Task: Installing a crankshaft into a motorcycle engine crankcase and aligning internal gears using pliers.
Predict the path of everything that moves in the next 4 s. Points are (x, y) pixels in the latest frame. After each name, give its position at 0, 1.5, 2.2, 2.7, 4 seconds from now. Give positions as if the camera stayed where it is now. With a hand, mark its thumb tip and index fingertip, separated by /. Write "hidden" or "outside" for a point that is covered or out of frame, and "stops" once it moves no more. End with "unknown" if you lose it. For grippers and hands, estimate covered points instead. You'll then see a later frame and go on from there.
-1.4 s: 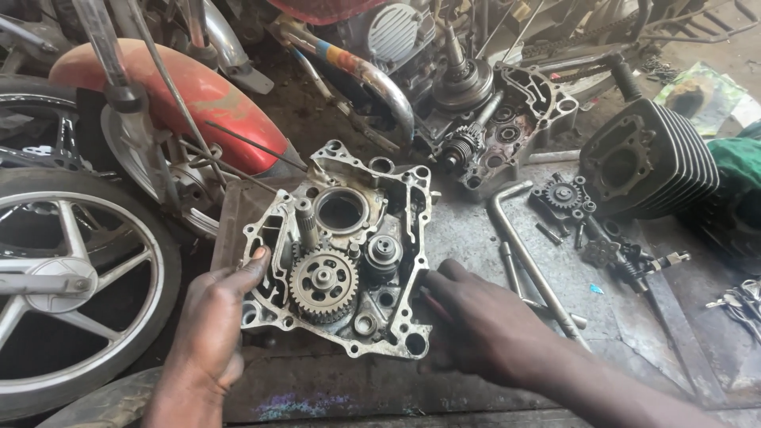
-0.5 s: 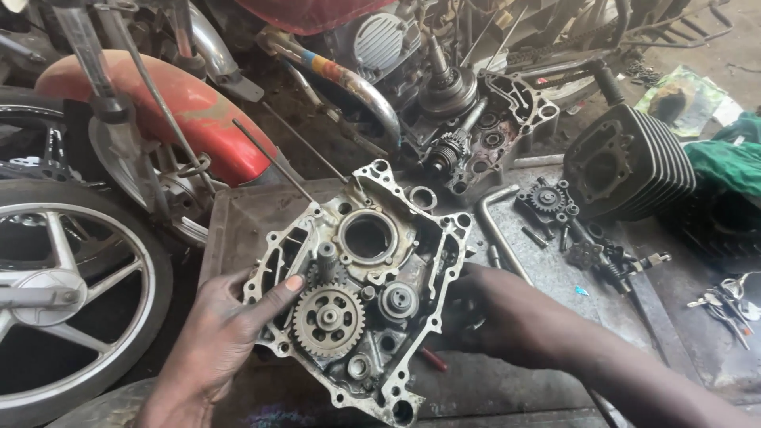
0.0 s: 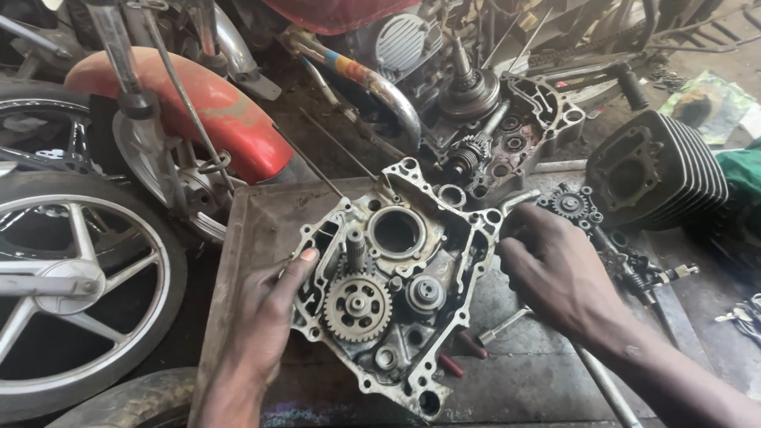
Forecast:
crankcase half with large gear: (386, 285) (388, 278) (385, 270) stops
left hand: (316, 257)/(332, 275) (310, 243)/(319, 245) (280, 209)/(305, 213) (262, 196)/(283, 208) (280, 188)/(274, 172)
right hand: (502, 242)/(495, 236) (478, 229)/(488, 199) (510, 174)/(516, 145) (481, 180)/(497, 134) (493, 187)/(499, 133)

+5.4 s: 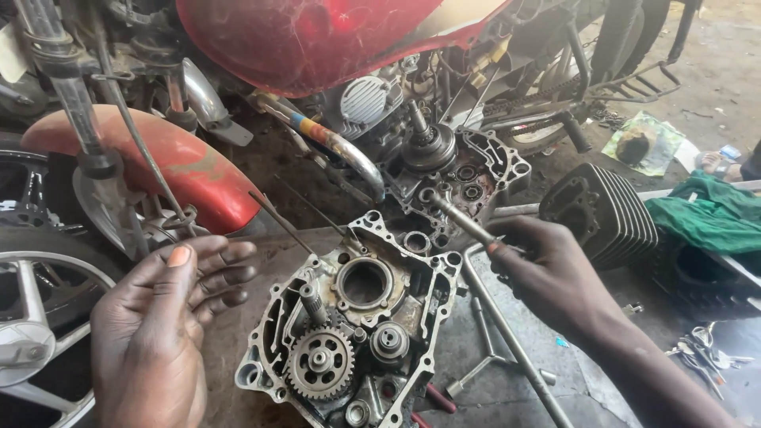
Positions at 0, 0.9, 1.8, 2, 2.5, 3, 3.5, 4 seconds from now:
steel shaft with gear and spring: (493, 244) (508, 284) (524, 234) (519, 222) (501, 274) (523, 318) stops
left hand: (188, 253)/(226, 247) (250, 269)/(268, 264) (212, 258)/(226, 240) (204, 256)/(221, 241) (175, 267)/(193, 246) (204, 261)/(214, 249) (202, 265)/(216, 255) (206, 268)/(217, 257)
right hand: (488, 249)/(476, 233) (502, 295)/(519, 302) (502, 227)/(502, 213) (497, 220)/(499, 218) (501, 288)/(509, 295) (497, 281)/(517, 300) (494, 165)/(496, 186) (481, 175)/(502, 174)

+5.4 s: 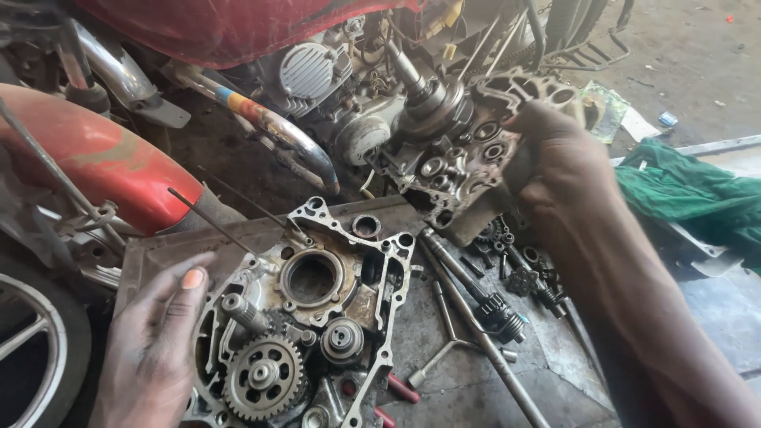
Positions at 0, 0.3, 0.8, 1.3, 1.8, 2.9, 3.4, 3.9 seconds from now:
crankcase half with crankshaft: (466, 145) (500, 148) (422, 245) (342, 289) (332, 338) (329, 351) (341, 359) (338, 358)
left hand: (193, 276)/(216, 260) (168, 269)/(177, 234) outside/(130, 231) (23, 297)/(137, 237) (49, 390)/(143, 235) (126, 317)/(129, 344) (161, 348)/(202, 333) (191, 327)/(216, 307)
right hand: (507, 126)/(548, 114) (581, 121)/(614, 101) (620, 236)/(585, 127) (483, 265)/(446, 244) (470, 289)/(440, 211) (448, 242)/(472, 294) (454, 236)/(436, 257) (446, 236)/(419, 250)

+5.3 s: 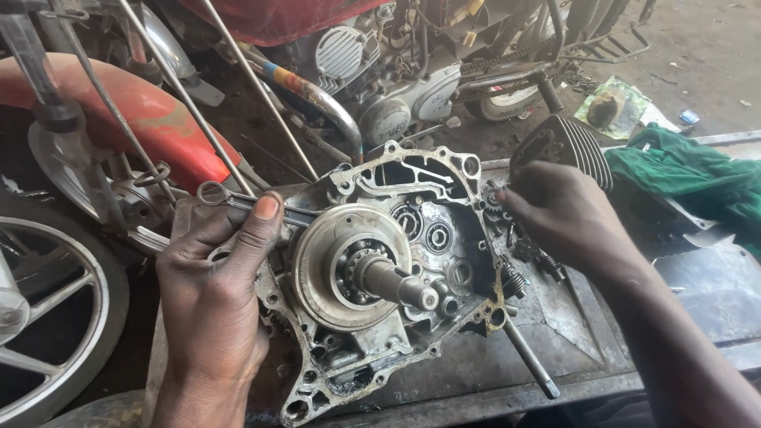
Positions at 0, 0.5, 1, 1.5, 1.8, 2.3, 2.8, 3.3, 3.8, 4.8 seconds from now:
steel shaft with gear and spring: (509, 278) (515, 283) (520, 287) (517, 244) (597, 216) (595, 308) (535, 300) (500, 291) (495, 281) (478, 287)
left hand: (276, 198)/(282, 228) (277, 199)/(281, 245) (273, 196)/(280, 235) (274, 198)/(279, 235) (272, 199)/(272, 235) stops
right hand: (495, 202)/(498, 205) (494, 273)/(499, 271) (500, 266)/(498, 253) (515, 232)/(512, 254) (600, 228)/(567, 241) (568, 314)/(560, 307) (506, 290)/(504, 309) (499, 329)/(475, 278) (467, 277)/(491, 288) (471, 321)/(473, 262)

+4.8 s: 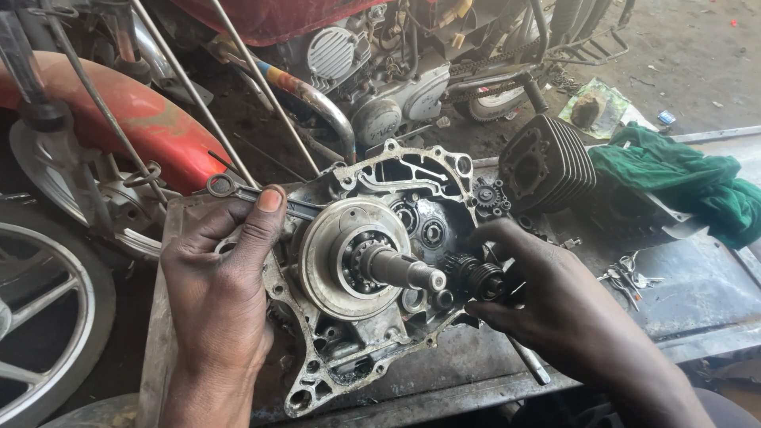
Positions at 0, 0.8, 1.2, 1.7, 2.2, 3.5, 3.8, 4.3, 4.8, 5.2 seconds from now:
right hand: (467, 311)/(468, 255) (474, 308)/(479, 291) (476, 294)/(503, 291) (465, 309)/(502, 298) (467, 313)/(443, 284) (481, 298)/(493, 295) (477, 287)/(471, 264) (466, 311)/(471, 267) (466, 311)/(469, 273) (491, 311)/(477, 271)

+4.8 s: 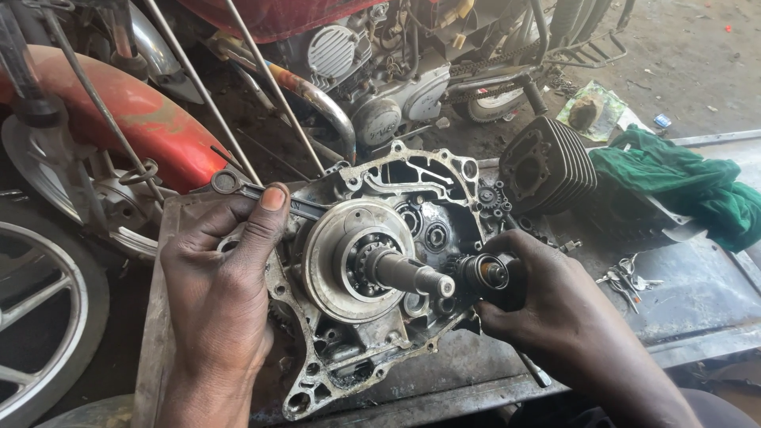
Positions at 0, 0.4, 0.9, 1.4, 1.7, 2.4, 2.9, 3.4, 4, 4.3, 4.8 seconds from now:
right hand: (470, 312)/(473, 274) (495, 313)/(481, 272) (508, 271)/(499, 268) (497, 273)/(495, 265) (488, 262)/(486, 255) (469, 272)/(486, 253) (463, 262)/(484, 240) (462, 258)/(485, 277) (475, 254)/(480, 254) (462, 262)/(477, 242) (448, 288)/(457, 257)

